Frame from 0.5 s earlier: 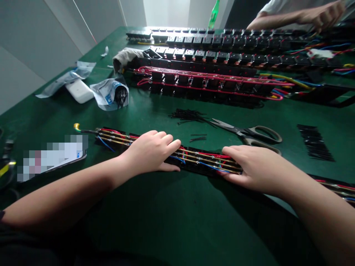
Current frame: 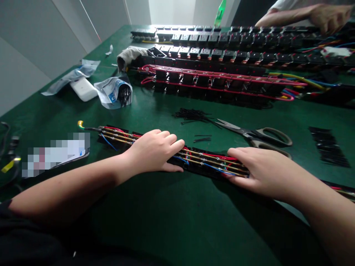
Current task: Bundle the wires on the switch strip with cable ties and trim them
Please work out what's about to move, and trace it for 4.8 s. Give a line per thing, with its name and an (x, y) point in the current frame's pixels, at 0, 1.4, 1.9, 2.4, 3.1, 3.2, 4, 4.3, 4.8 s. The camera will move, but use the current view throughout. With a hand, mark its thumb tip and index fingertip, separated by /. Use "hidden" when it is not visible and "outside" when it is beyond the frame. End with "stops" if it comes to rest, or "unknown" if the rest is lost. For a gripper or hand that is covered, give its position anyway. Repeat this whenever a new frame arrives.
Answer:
long black switch strip with wires: (215, 163) (230, 168) stops
black cable tie: hidden hidden (191, 115) (239, 163) (242, 161) (255, 159) (239, 175) (231, 164) (231, 153)
left hand: (182, 166)/(179, 145) (183, 123)/(183, 122) (184, 118)/(184, 119) (231, 163)/(227, 166) (235, 162)/(238, 158) (229, 157)/(231, 152) (222, 153)/(219, 155) (228, 150)/(229, 147) (225, 151)/(237, 148)
right hand: (229, 173)/(230, 165) (227, 173)/(232, 166) (225, 173)/(234, 165) (238, 171)/(238, 174) (239, 170)/(237, 164) (257, 160)/(259, 155) (246, 185)/(240, 185) (236, 174)/(235, 180) (239, 177)/(237, 181)

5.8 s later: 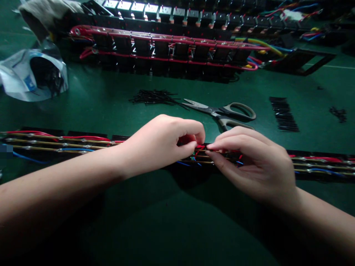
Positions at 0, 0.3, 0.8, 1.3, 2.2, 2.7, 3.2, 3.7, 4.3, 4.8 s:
black cable tie: (204, 146) (205, 146) (205, 146) (206, 146) (206, 145) (207, 146) (205, 147) (207, 146) (208, 145) (204, 136)
left hand: (193, 141)/(198, 148) (192, 143)/(197, 149) (193, 143)/(197, 149) (193, 142)/(198, 148) (196, 143)/(201, 147) (199, 146)/(202, 149) (198, 144)/(201, 149) (196, 142)/(199, 150) (195, 144)/(199, 149) (198, 138)/(200, 141)
right hand: (212, 152)/(208, 152) (212, 150)/(210, 151) (209, 150)/(209, 150) (209, 150)/(208, 149) (210, 149)/(209, 148) (210, 148)/(206, 148) (211, 150)/(207, 150) (214, 146)/(209, 150) (217, 143)/(215, 143) (211, 146)/(206, 147)

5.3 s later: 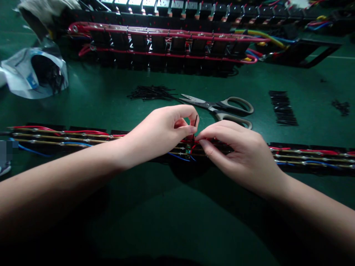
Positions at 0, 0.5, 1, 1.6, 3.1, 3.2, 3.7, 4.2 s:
left hand: (194, 128)/(194, 131) (194, 128)/(192, 131) (193, 128)/(191, 131) (195, 128)/(192, 131) (137, 99)/(141, 95) (137, 97)/(141, 95) (140, 98)/(140, 99) (142, 99)/(143, 101)

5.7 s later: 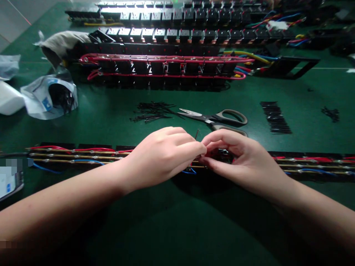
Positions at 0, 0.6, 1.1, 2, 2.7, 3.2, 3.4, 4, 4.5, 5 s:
black cable tie: (204, 153) (205, 151) (210, 151) (211, 149) (211, 149) (204, 149) (202, 151) (202, 154) (201, 153) (203, 150)
left hand: (198, 153)/(200, 154) (183, 169)/(184, 157) (184, 169)/(184, 156) (179, 157)/(182, 154) (183, 162)/(185, 160) (182, 167)/(185, 151) (182, 166)/(184, 153) (179, 165)/(184, 155) (172, 147)/(183, 152) (179, 148)/(186, 152)
right hand: (200, 161)/(199, 150) (202, 150)/(206, 145) (209, 140)/(215, 138) (213, 137)/(218, 135) (213, 137)/(218, 135) (215, 145)/(222, 140) (212, 150)/(215, 145) (215, 158)/(211, 164) (214, 156)/(210, 158) (217, 149)/(219, 143)

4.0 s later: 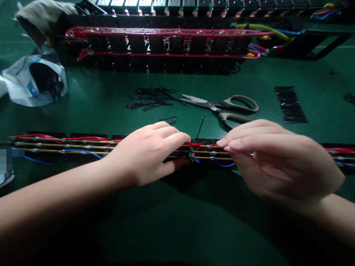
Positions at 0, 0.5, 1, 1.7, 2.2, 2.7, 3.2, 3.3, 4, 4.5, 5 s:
black cable tie: (210, 143) (209, 142) (210, 139) (208, 140) (207, 140) (208, 140) (209, 139) (209, 139) (203, 141) (205, 141) (209, 139)
left hand: (181, 156)/(187, 145) (174, 137)/(185, 142) (182, 137)/(189, 142) (177, 135)/(187, 141) (182, 137)/(188, 142) (180, 135)/(183, 142) (177, 132)/(180, 139) (177, 132)/(180, 139) (178, 135)/(182, 142) (179, 136)/(183, 141) (177, 134)/(180, 140)
right hand: (226, 147)/(222, 155) (225, 146)/(220, 147) (227, 138)/(233, 129) (224, 143)/(223, 137) (223, 144)/(225, 136) (223, 143)/(227, 134) (226, 139)/(230, 129) (225, 139)/(229, 128) (220, 146)/(218, 140) (221, 144)/(222, 136) (224, 139)/(231, 129)

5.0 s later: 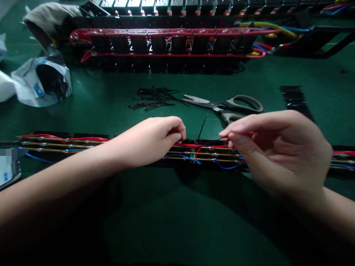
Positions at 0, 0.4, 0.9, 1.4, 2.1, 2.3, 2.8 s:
black cable tie: (211, 140) (213, 140) (220, 134) (222, 133) (221, 132) (221, 132) (219, 136)
left hand: (178, 134)/(182, 141) (179, 133)/(180, 139) (178, 139)/(181, 142) (190, 139)/(190, 144) (190, 135)/(191, 129) (180, 120)/(177, 114) (156, 104)/(155, 100)
right hand: (226, 140)/(233, 130) (228, 136)/(235, 129) (241, 124)/(253, 114) (242, 121)/(253, 118) (244, 118)/(255, 115) (244, 118)/(254, 114) (241, 121)/(251, 115)

